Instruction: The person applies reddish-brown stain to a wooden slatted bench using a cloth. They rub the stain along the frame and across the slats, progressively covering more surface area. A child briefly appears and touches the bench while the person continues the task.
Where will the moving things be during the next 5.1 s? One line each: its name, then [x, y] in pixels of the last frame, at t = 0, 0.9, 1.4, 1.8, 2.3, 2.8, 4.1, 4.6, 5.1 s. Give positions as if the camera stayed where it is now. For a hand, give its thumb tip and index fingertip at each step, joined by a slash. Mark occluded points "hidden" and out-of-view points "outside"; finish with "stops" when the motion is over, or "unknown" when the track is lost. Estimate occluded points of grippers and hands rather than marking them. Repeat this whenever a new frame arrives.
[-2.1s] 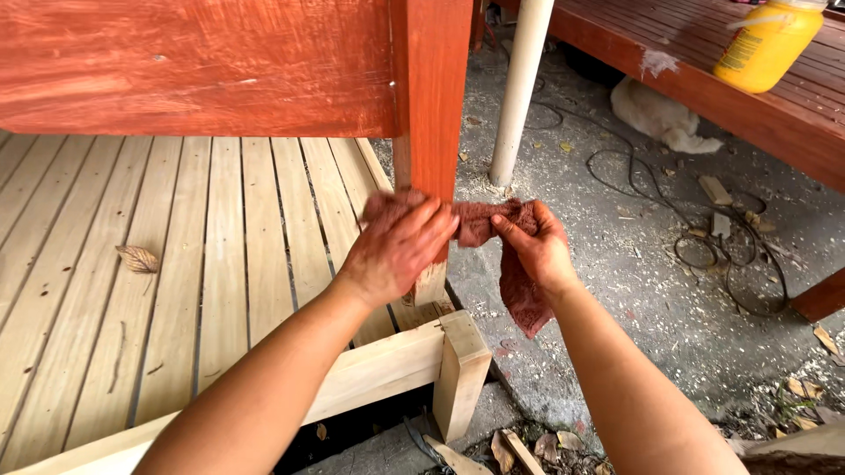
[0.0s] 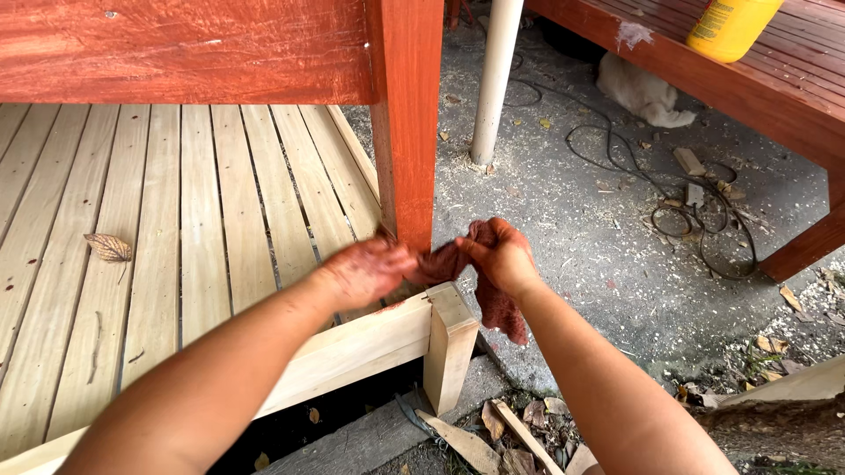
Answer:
reddish-brown stained cloth: [457, 261] [449, 272] [448, 249] [445, 270] [444, 248] [440, 261] [427, 108] outside outside
left hand: [392, 243]/[418, 244] [370, 293]/[408, 284] [386, 237]/[374, 248] [402, 262]/[420, 254] [405, 253]/[404, 249] [411, 260]/[410, 260] [370, 79]/[371, 73] outside outside
right hand: [459, 239]/[481, 237] [451, 259]/[475, 255] [467, 231]/[478, 228] [457, 243]/[471, 236] [446, 240]/[462, 233] [445, 246]/[458, 239] [434, 53]/[441, 68] outside outside

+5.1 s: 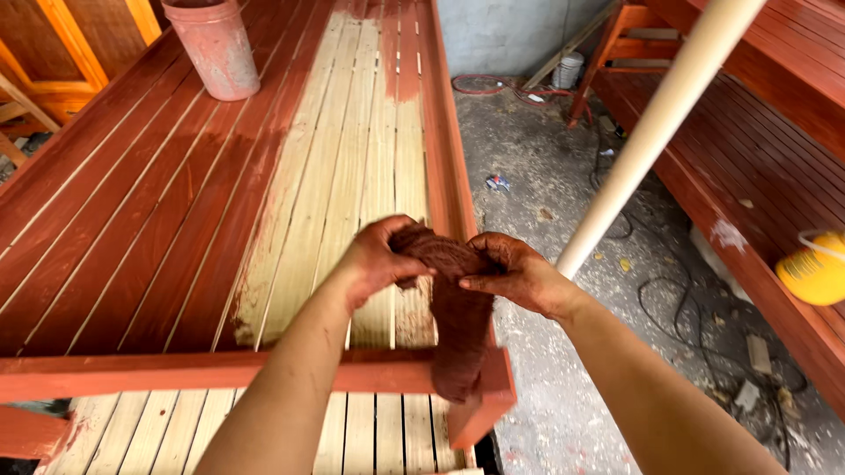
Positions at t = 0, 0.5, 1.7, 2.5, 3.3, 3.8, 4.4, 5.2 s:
reddish-brown stained cloth: [456, 284] [380, 201] [374, 252] [366, 261] [367, 259] [368, 254] [381, 262] [378, 181]
left hand: [430, 273]/[424, 236] [362, 192]/[340, 174] [383, 248]/[352, 229] [375, 256]/[340, 240] [373, 258]/[343, 236] [374, 258]/[352, 234] [412, 285]/[376, 255] [409, 200]/[384, 174]
right hand: [463, 285]/[459, 256] [407, 213]/[408, 196] [391, 243]/[384, 232] [379, 252]/[371, 239] [379, 252]/[372, 242] [380, 249]/[375, 237] [383, 221]/[377, 226] [423, 193]/[417, 186]

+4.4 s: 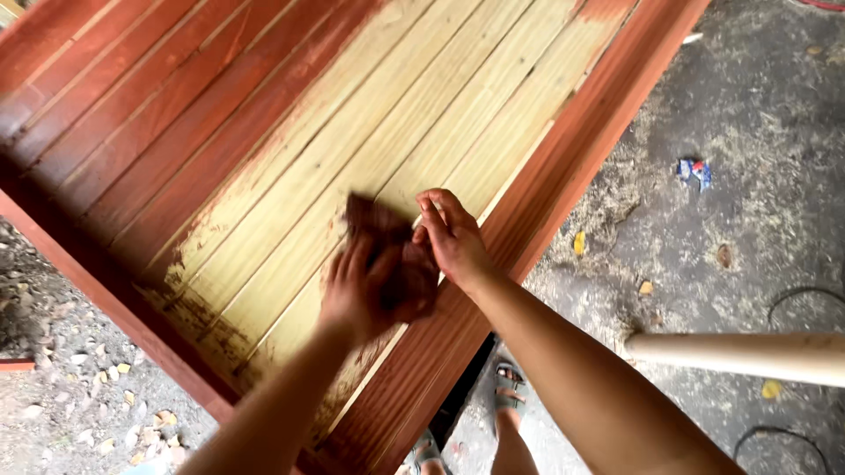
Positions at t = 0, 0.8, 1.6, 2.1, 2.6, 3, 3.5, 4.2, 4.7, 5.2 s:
reddish-brown stained cloth: [393, 251] [475, 129] [420, 254] [368, 344] [392, 305] [357, 385] [454, 237] [322, 367] [344, 234] [354, 229]
left hand: [411, 299]/[395, 238] [499, 177]/[490, 123] [435, 280]/[439, 244] [386, 373]/[395, 358] [409, 331]/[420, 319] [353, 425]/[381, 384] [464, 276]/[474, 227] [324, 402]/[339, 368] [367, 255]/[369, 229] [365, 219]/[342, 177]
right hand: [422, 205]/[420, 202] [497, 200]/[498, 182] [456, 238]/[469, 220] [464, 228]/[481, 207] [465, 224]/[487, 204] [463, 226]/[481, 208] [468, 229]/[483, 206] [461, 226]/[484, 196] stops

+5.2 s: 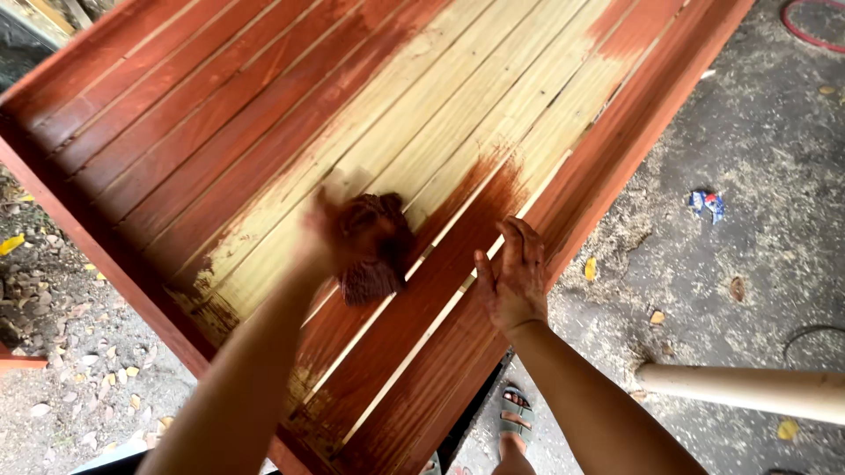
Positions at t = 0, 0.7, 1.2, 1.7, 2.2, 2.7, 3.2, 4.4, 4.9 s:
reddish-brown stained cloth: [374, 245] [391, 273] [347, 281] [353, 264] [364, 215] [298, 294] [376, 291] [298, 257] [373, 273]
left hand: [385, 236]/[365, 195] [408, 290]/[419, 258] [364, 308]/[370, 261] [363, 287]/[362, 246] [381, 233]/[371, 198] [311, 290]/[304, 275] [382, 298]/[373, 266] [308, 267]/[305, 246] [377, 287]/[383, 262]

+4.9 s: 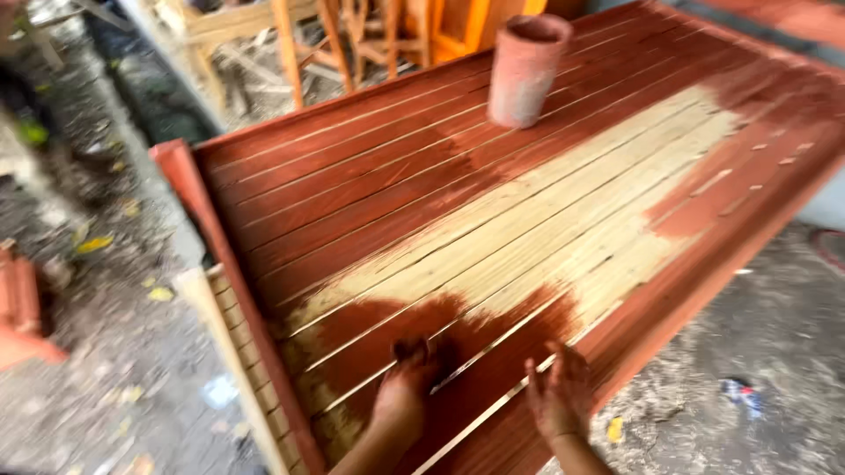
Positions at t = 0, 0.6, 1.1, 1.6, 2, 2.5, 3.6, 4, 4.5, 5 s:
reddish-brown stained cloth: [422, 359] [373, 325] [353, 308] [420, 329] [351, 311] [341, 314] [462, 344] [481, 319] [357, 333] [310, 318]
left hand: [423, 373]/[433, 351] [396, 342]/[399, 326] [361, 323]/[352, 291] [399, 361]/[410, 327] [359, 328]/[327, 300] [347, 328]/[323, 300] [452, 397]/[461, 367] [500, 362]/[495, 347] [359, 353]/[357, 332] [313, 333]/[287, 316]
right hand: [529, 359]/[552, 342] [530, 358]/[554, 341] [524, 362]/[548, 344] [523, 359]/[546, 341] [520, 355]/[543, 338] [512, 358]/[534, 342] [526, 363]/[539, 346] [531, 362]/[544, 346] stops

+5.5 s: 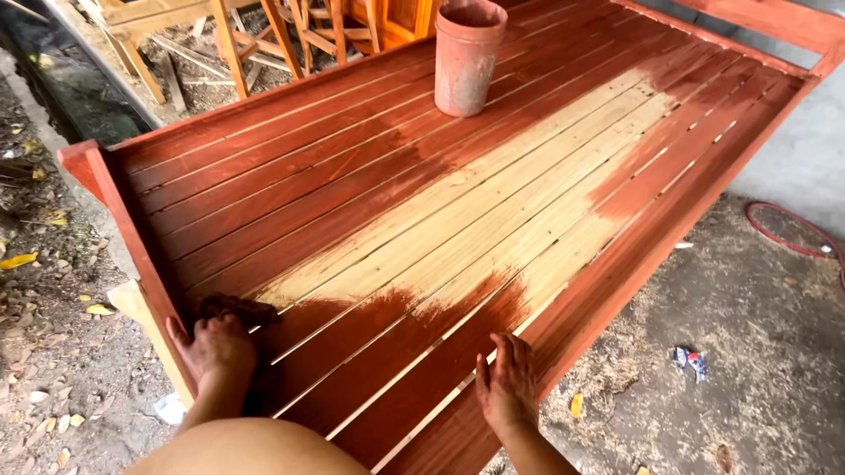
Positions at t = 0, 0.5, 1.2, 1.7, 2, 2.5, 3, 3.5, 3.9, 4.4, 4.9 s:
reddish-brown stained cloth: [238, 319] [236, 320] [237, 333] [216, 303] [236, 333] [213, 297] [251, 347] [248, 353] [235, 331] [298, 425] [256, 293]
left hand: [234, 331]/[225, 325] [256, 334]/[221, 320] [283, 346]/[240, 330] [243, 315]/[214, 299] [282, 384]/[261, 356] [247, 326]/[212, 294] [297, 419]/[284, 390] [268, 390]/[233, 339] [267, 381]/[227, 356] outside/[304, 454] [196, 265]/[188, 238]

